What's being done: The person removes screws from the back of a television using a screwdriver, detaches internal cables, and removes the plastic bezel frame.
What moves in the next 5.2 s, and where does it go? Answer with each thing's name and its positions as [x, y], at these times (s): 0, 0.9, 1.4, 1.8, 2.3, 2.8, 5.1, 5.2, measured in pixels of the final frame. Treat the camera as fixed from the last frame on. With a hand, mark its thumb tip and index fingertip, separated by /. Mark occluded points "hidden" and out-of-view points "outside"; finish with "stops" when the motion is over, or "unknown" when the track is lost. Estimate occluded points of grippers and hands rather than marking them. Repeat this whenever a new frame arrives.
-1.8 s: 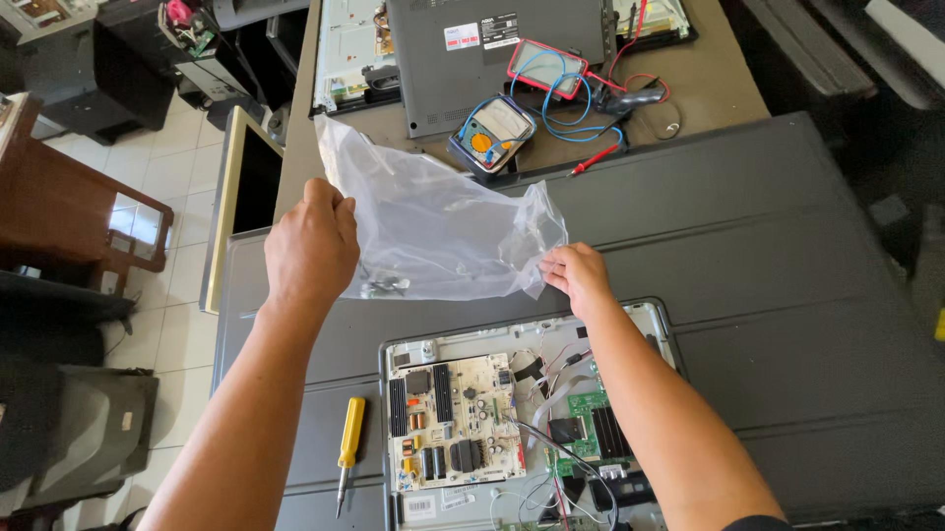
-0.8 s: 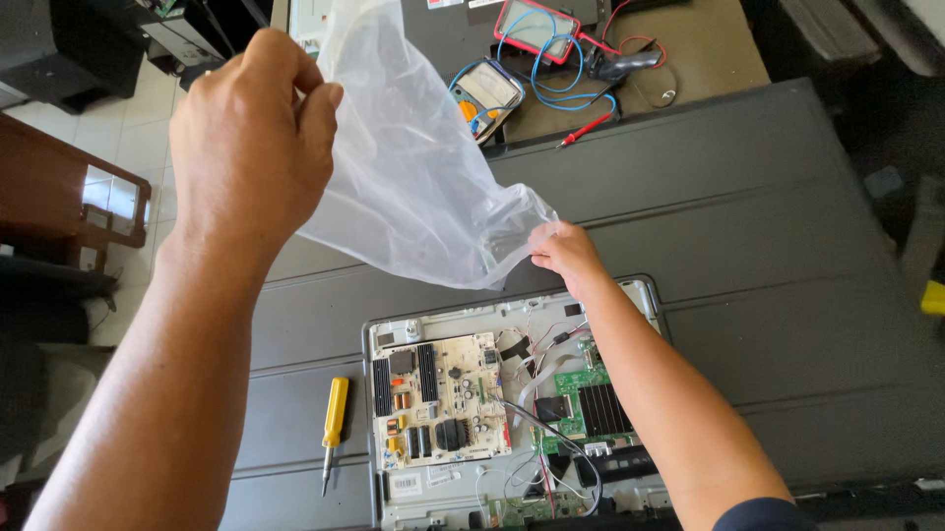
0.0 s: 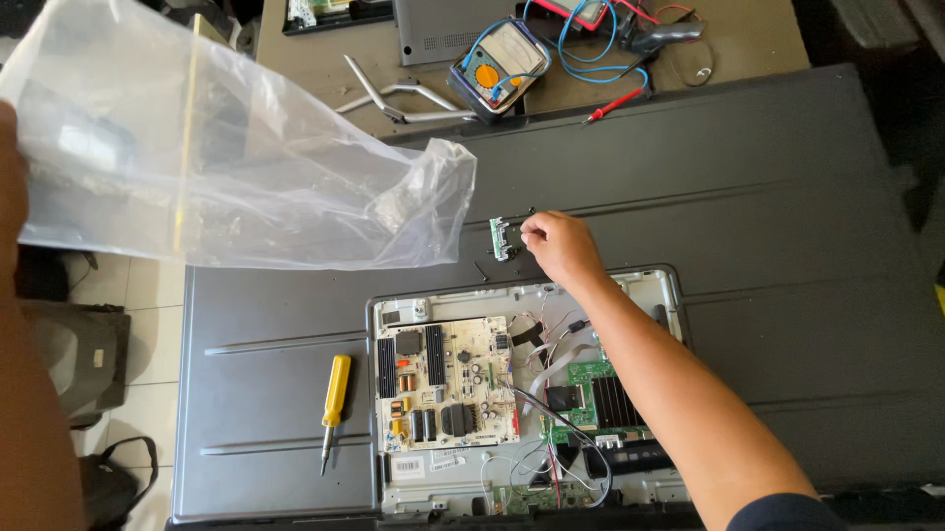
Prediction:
clear plastic bag: [340, 200] [296, 266] stops
yellow-handled screwdriver: [334, 406] [334, 406] [334, 406] [334, 406] [334, 406] [334, 406] hidden outside
small narrow circuit board: [499, 237] [499, 237] [480, 239] [460, 248] [465, 240] hidden [455, 240] [455, 240]
bunch of small black screws: [514, 248] [514, 248] [514, 253] [484, 257] [519, 247] stops
right hand: [532, 237]/[525, 239] [536, 247]/[531, 241] [540, 257]/[536, 251] [528, 255]/[515, 259] [556, 257]/[545, 246] [659, 309]/[653, 285] unknown

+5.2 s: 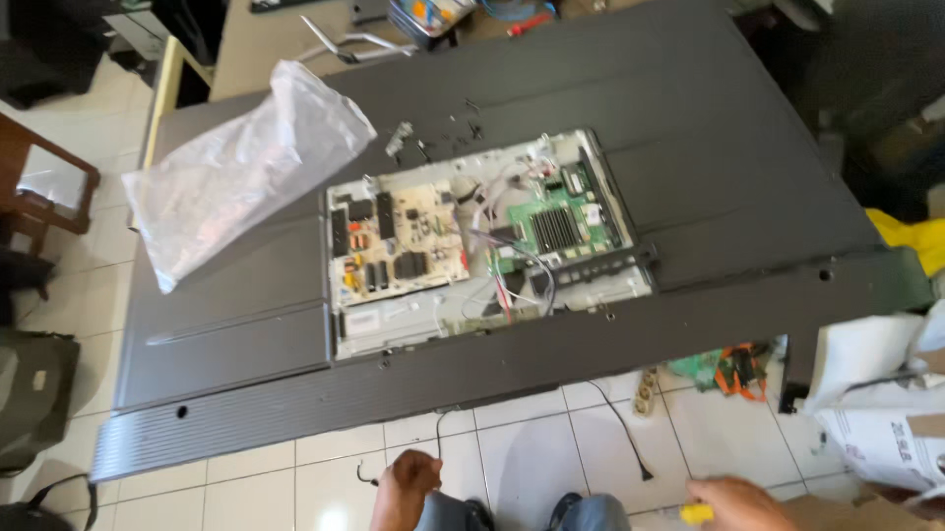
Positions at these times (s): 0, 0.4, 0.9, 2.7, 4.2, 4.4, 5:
yellow-handled screwdriver: [691, 513] [613, 458] [620, 399] hidden [549, 485] stops
small black screw: hidden hidden [549, 425] [538, 423] [523, 419] [522, 421] [521, 427]
left hand: [435, 469]/[431, 474] [522, 432]/[522, 434] [533, 407]/[535, 401] [534, 417]/[537, 421] [521, 404]/[534, 397] [520, 406]/[533, 398] [519, 413]/[533, 406]
right hand: [701, 513]/[686, 495] [638, 478]/[622, 454] [645, 417]/[641, 375] unknown

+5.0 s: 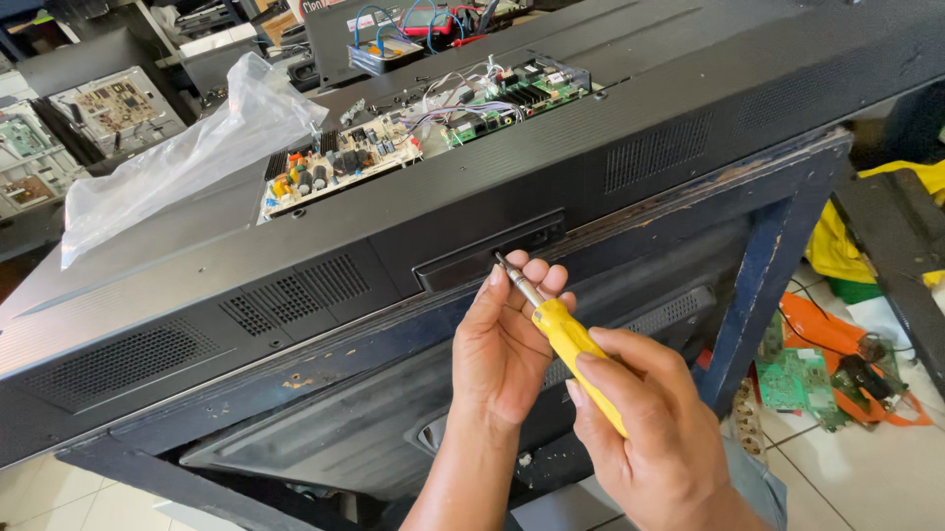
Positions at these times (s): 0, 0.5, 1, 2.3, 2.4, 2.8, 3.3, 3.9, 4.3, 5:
yellow-handled screwdriver: [565, 336] [563, 325] [555, 321] [561, 326] [561, 312] [553, 319] [552, 310] [560, 300] [585, 313] [572, 318]
left hand: [501, 272]/[521, 258] [514, 273]/[525, 252] [514, 287]/[527, 263] [526, 291]/[543, 272] [522, 288]/[543, 273] [510, 286]/[550, 263] [509, 286]/[533, 277] [474, 236]/[434, 163] [493, 232]/[445, 151] [492, 236]/[443, 160]
right hand: [582, 389]/[591, 355] [575, 374]/[581, 332] [571, 374]/[586, 343] [577, 389]/[575, 331] [588, 371]/[575, 330] [558, 381]/[579, 317] [568, 365]/[564, 339] [570, 355]/[566, 334] [584, 363]/[613, 311] [582, 372]/[597, 330]

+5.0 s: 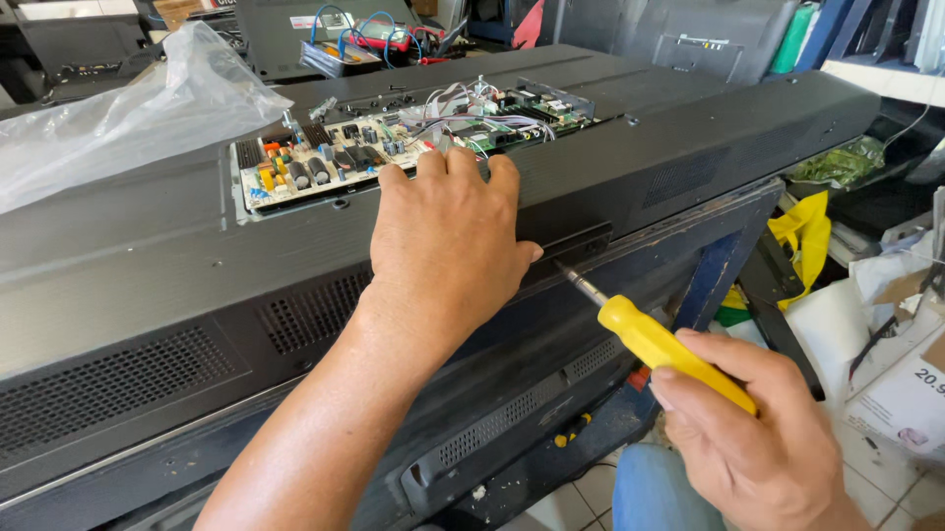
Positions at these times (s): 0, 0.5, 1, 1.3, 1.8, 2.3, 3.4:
yellow-handled screwdriver: [650, 339] [635, 350] [621, 335] [615, 316] [629, 331] [641, 328] [707, 376]
left hand: [539, 255]/[495, 171] [590, 308]/[602, 314] [575, 278]/[589, 273] [575, 272]/[590, 271] [562, 278]/[587, 264] [586, 279]/[599, 273] [562, 301]/[587, 288]
right hand: [665, 394]/[681, 351] [655, 393]/[670, 330] [628, 327]/[616, 299] [634, 213]/[615, 208] [671, 256]/[642, 275] [661, 409]/[696, 336] [729, 437]/[761, 385]

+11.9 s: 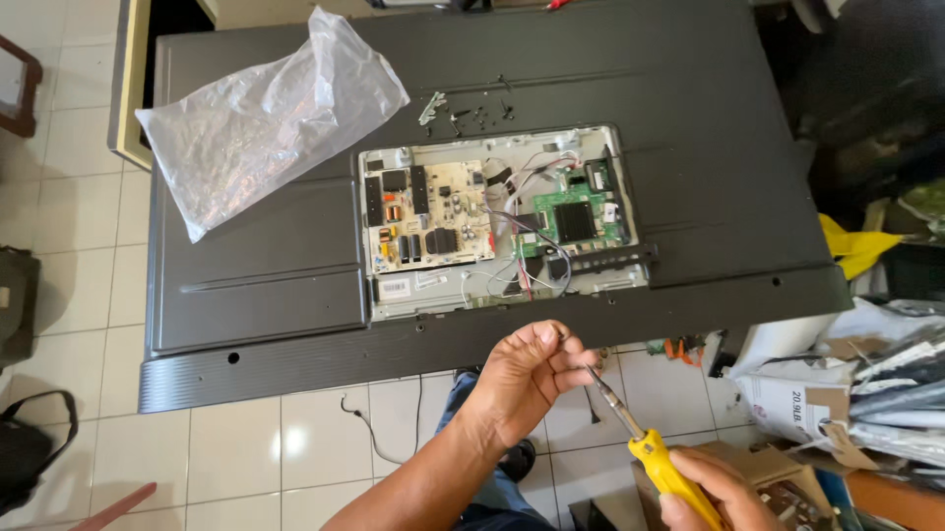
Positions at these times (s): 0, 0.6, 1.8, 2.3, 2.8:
yellow-handled screwdriver: [660, 465] outside [570, 451] [544, 442] [549, 447]
small black screw: [567, 339] [624, 473] [535, 381] [522, 371] [524, 365]
left hand: [553, 330]/[566, 340] [615, 465]/[629, 474] [532, 384]/[541, 380] [520, 374]/[531, 370] [520, 370]/[532, 365]
right hand: [677, 502]/[680, 456] outside [568, 473]/[587, 468] [536, 456]/[554, 461] [540, 460]/[555, 466]

